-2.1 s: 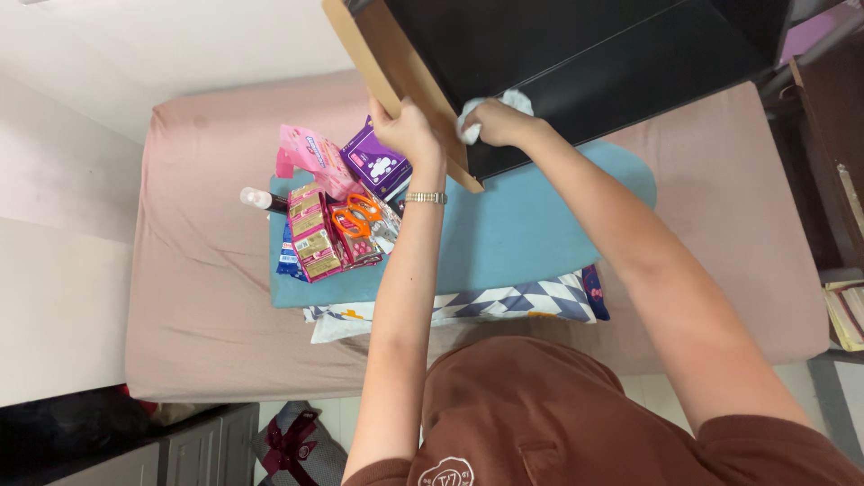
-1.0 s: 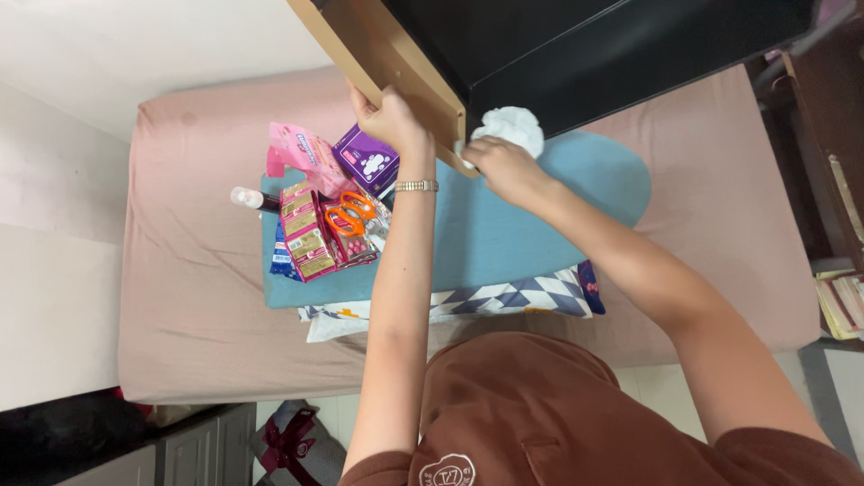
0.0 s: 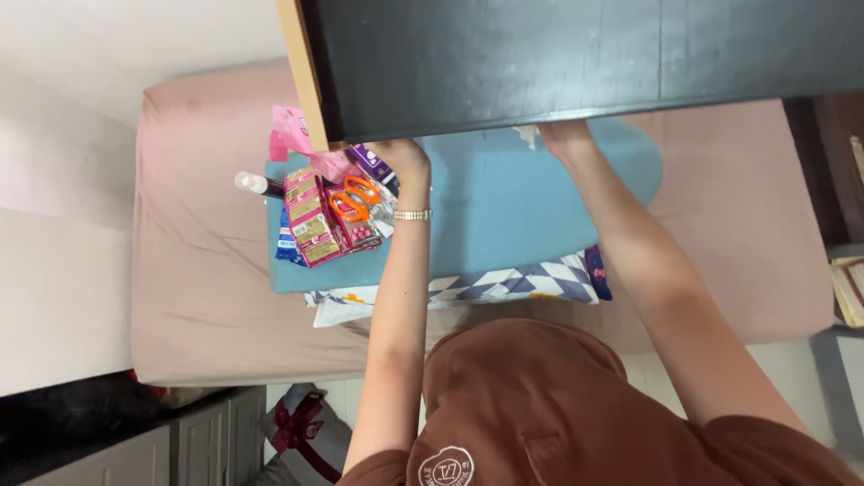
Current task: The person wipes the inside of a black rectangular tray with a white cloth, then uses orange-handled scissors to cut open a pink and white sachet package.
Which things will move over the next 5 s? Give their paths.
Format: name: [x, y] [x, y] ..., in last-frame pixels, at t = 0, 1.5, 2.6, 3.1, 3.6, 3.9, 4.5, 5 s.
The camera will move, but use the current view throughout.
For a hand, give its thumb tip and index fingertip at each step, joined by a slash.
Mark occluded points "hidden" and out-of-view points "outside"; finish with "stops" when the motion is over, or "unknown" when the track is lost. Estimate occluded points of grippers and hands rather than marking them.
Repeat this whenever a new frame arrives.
black rectangular tray with tan front: [581, 54] [526, 109] [506, 147] [505, 150] [506, 136] stops
white cloth: [528, 135] [664, 164] [644, 185] [651, 142] [529, 112] [542, 78] [486, 90] [478, 214]
left hand: [391, 110]/[388, 109] [400, 146]/[369, 134] [425, 257]/[410, 265] [419, 249]/[399, 236] [422, 144]/[384, 109] [417, 141]/[395, 102] [417, 150]/[397, 111] [414, 150]/[394, 113]
right hand: [555, 72]/[541, 64] [634, 129]/[632, 120] [599, 162]/[609, 161] [619, 84]/[629, 112] [542, 97]/[520, 78] [521, 96]/[509, 65] [479, 124]/[455, 85] [497, 216]/[473, 221]

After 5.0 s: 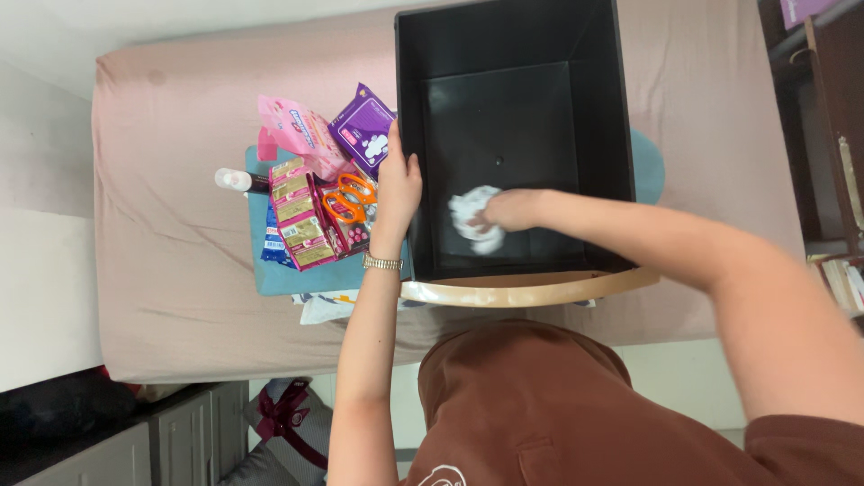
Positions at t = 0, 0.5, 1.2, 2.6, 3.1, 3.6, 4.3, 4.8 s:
white cloth: [477, 219] [518, 158] [524, 230] [530, 145] [558, 220] [549, 185] [537, 97] [526, 79]
left hand: [412, 154]/[390, 115] [505, 158]/[502, 98] [538, 218]/[558, 198] [523, 187]/[558, 171] [525, 245]/[564, 255] [528, 216]/[566, 218] [554, 131]/[572, 102] [545, 101]/[567, 67]
right hand: [496, 221]/[471, 226] [527, 145]/[524, 133] [584, 113]/[582, 111] [582, 117]/[573, 111] [579, 112]/[570, 105] [583, 119]/[573, 111] [577, 115]/[574, 109] [572, 121]/[571, 121]

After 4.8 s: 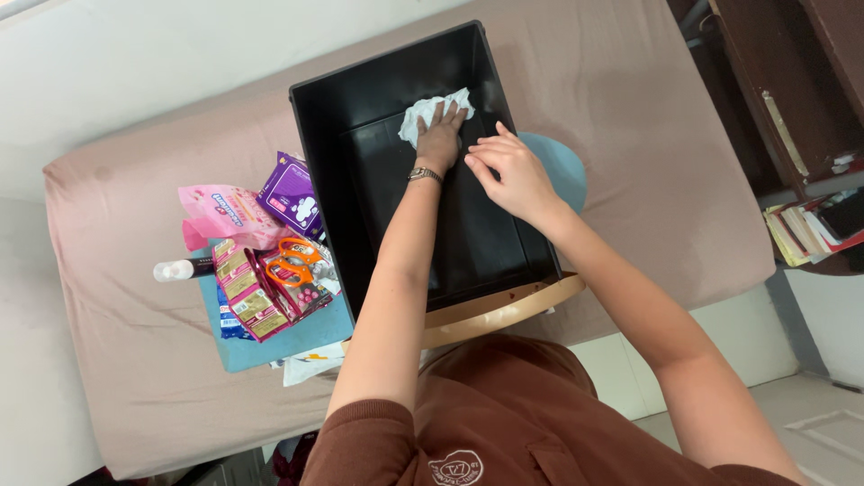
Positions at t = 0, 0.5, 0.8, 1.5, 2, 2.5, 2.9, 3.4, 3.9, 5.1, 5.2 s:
white cloth: [435, 116] [378, 140] [392, 151] [484, 195] [536, 203] [535, 227] [516, 180] [538, 231] [491, 135] [493, 110] [498, 129]
left hand: [457, 133]/[471, 97] [396, 153]/[405, 124] [400, 170]/[411, 155] [478, 224]/[502, 212] [528, 235]/[554, 229] [520, 260]/[558, 255] [506, 213]/[544, 200] [514, 265]/[558, 265] [484, 168]/[521, 147] [489, 147]/[519, 119] [494, 164]/[524, 138]
right hand: [470, 160]/[470, 158] [465, 163]/[468, 163] [461, 177]/[460, 165] [469, 118]/[463, 91] [494, 102]/[495, 55] [494, 101]/[499, 56] [493, 99]/[497, 55] [493, 100]/[496, 56] [486, 100]/[484, 83] [504, 191]/[500, 152] [518, 188]/[511, 153]

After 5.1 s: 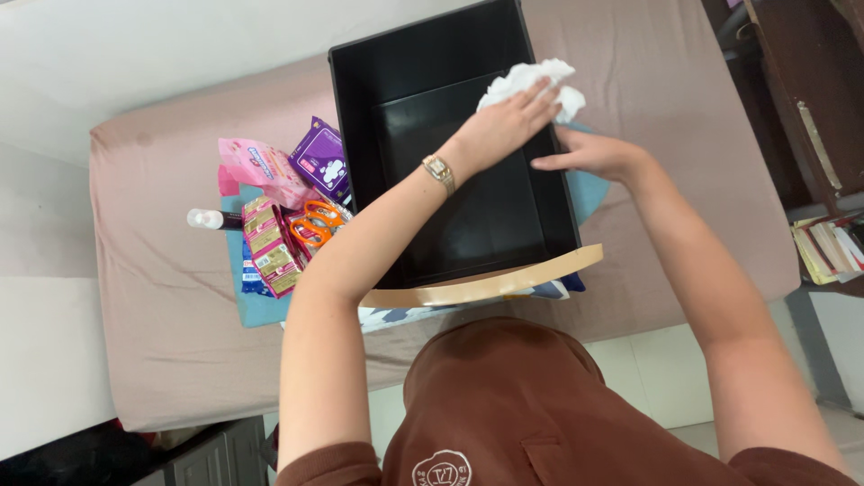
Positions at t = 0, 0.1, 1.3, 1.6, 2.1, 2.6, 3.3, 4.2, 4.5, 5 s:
white cloth: [535, 88] [538, 105] [570, 190] [565, 175] [578, 205] [574, 198] [561, 161] [566, 184] [555, 151] [544, 118]
left hand: [526, 123]/[558, 98] [530, 139]/[562, 114] [549, 219]/[590, 215] [545, 202]/[589, 198] [556, 238]/[598, 235] [554, 230]/[596, 228] [545, 193]/[587, 182] [549, 214]/[592, 206] [543, 182]/[584, 170] [532, 152]/[572, 131]
right hand: [537, 167]/[535, 132] [551, 164]/[546, 134] [541, 107]/[539, 117] [546, 106]/[549, 126] [547, 105]/[545, 125] [546, 104]/[543, 123] [548, 108]/[562, 128] [548, 108]/[547, 126] [554, 103]/[555, 128] [581, 86]/[551, 126]

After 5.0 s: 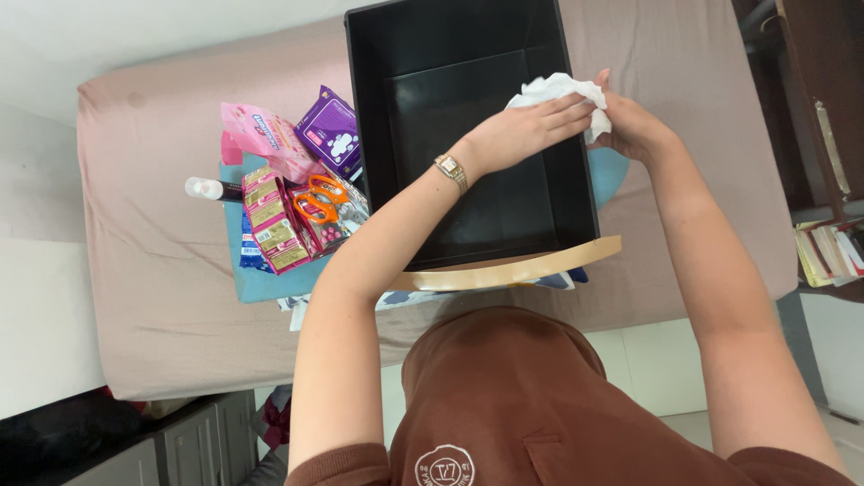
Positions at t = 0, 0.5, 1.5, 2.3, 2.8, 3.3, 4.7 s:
white cloth: [563, 97] [580, 158] [562, 66] outside outside outside [465, 122]
left hand: [548, 133]/[591, 113] [562, 192]/[603, 182] [552, 106]/[585, 89] [531, 18]/outside [493, 9]/outside [461, 17]/outside [457, 147]/[470, 134]
right hand: [603, 65]/[568, 107] [600, 65]/[567, 105] [601, 73]/[572, 110] [559, 123]/[556, 128] [558, 123]/[554, 127] [562, 120]/[559, 123] [481, 139]/[462, 79]

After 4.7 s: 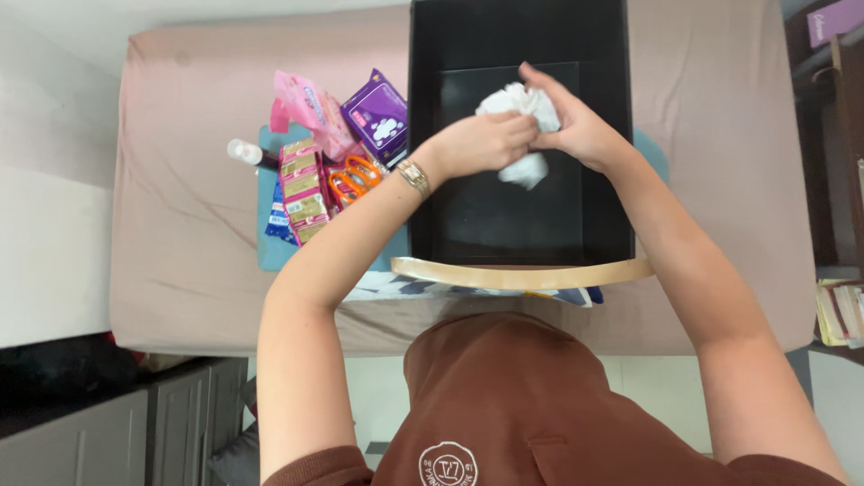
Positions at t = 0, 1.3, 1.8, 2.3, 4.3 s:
white cloth: [522, 124] [422, 94] [421, 61] hidden [415, 55]
left hand: [510, 148]/[526, 137] [494, 211]/[492, 206] [494, 210]/[493, 207] [493, 210]/[491, 206] [492, 204]/[491, 200]
right hand: [536, 143]/[527, 82] [429, 100]/[413, 92] [438, 51]/[432, 54] unknown

